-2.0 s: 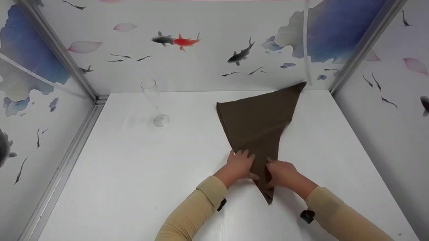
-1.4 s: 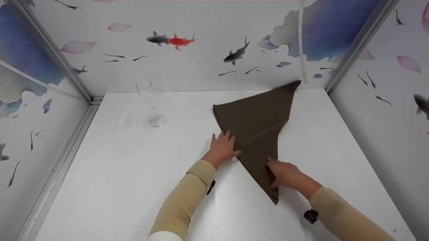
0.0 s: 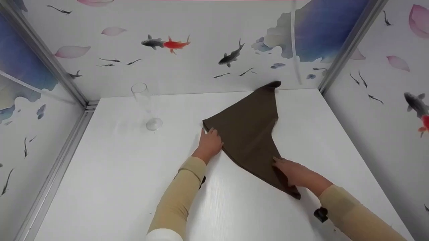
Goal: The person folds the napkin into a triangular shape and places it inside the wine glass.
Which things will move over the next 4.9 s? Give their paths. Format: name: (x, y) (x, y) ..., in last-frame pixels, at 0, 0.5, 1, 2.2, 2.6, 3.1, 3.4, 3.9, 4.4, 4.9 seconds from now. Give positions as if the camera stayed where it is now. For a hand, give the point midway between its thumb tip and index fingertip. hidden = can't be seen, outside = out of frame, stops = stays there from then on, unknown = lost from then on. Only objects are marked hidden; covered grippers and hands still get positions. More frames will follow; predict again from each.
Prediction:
brown cloth napkin: (249, 134) (246, 136) (244, 136) (235, 135) (232, 133) (227, 132) (226, 132) stops
left hand: (223, 141) (217, 145) (219, 149) (211, 155) (211, 156) (211, 159) (213, 161) (216, 166) stops
right hand: (282, 174) (281, 171) (280, 172) (275, 164) (275, 161) (273, 157) (270, 151) (269, 147) (269, 146) (270, 143)

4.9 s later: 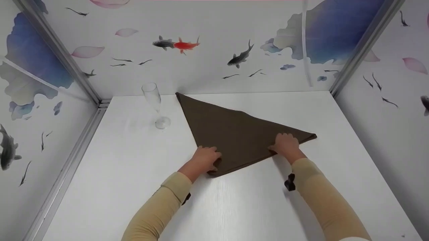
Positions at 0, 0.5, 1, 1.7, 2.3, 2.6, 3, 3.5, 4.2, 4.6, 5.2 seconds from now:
brown cloth napkin: (231, 135) (232, 136) (234, 137) (237, 137) (241, 137) stops
left hand: (221, 164) (226, 166) (233, 165) unknown
right hand: (277, 145) (278, 145) (279, 140) (282, 135) (284, 134) (281, 140) (277, 148) (269, 156) (258, 175) (253, 183) (251, 187)

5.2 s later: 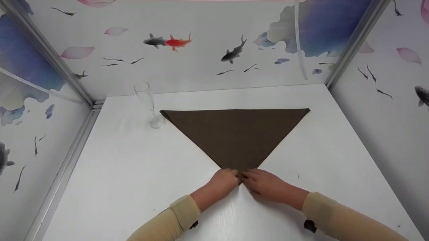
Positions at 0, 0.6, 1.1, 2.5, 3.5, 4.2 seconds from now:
left hand: (238, 182) (235, 181) (235, 185) (236, 174) (237, 171) (236, 168)
right hand: (248, 183) (252, 189) (248, 192) (243, 175) (242, 171) (244, 168)

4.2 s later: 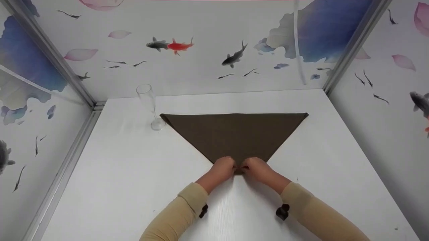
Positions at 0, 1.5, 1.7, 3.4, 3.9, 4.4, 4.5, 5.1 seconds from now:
left hand: (236, 170) (238, 180) (237, 179) (233, 177) (235, 174) stops
right hand: (244, 170) (243, 179) (243, 177) (249, 176) (246, 172) (248, 171) (247, 171) (244, 171)

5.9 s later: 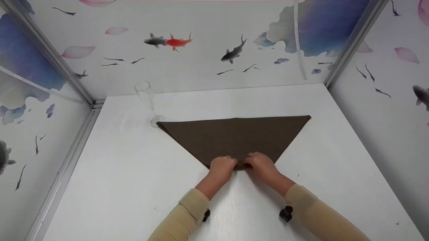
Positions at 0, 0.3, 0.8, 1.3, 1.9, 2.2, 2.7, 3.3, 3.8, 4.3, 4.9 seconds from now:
brown cloth napkin: (237, 140) (237, 140) (237, 140) (237, 139) (237, 144) (238, 145) (238, 144) (238, 144) (238, 145) (237, 146) (237, 149)
left hand: (235, 167) (235, 166) (231, 163) (229, 160) (230, 167) (232, 168) (231, 167) (232, 164) (233, 165) (232, 166) (230, 169)

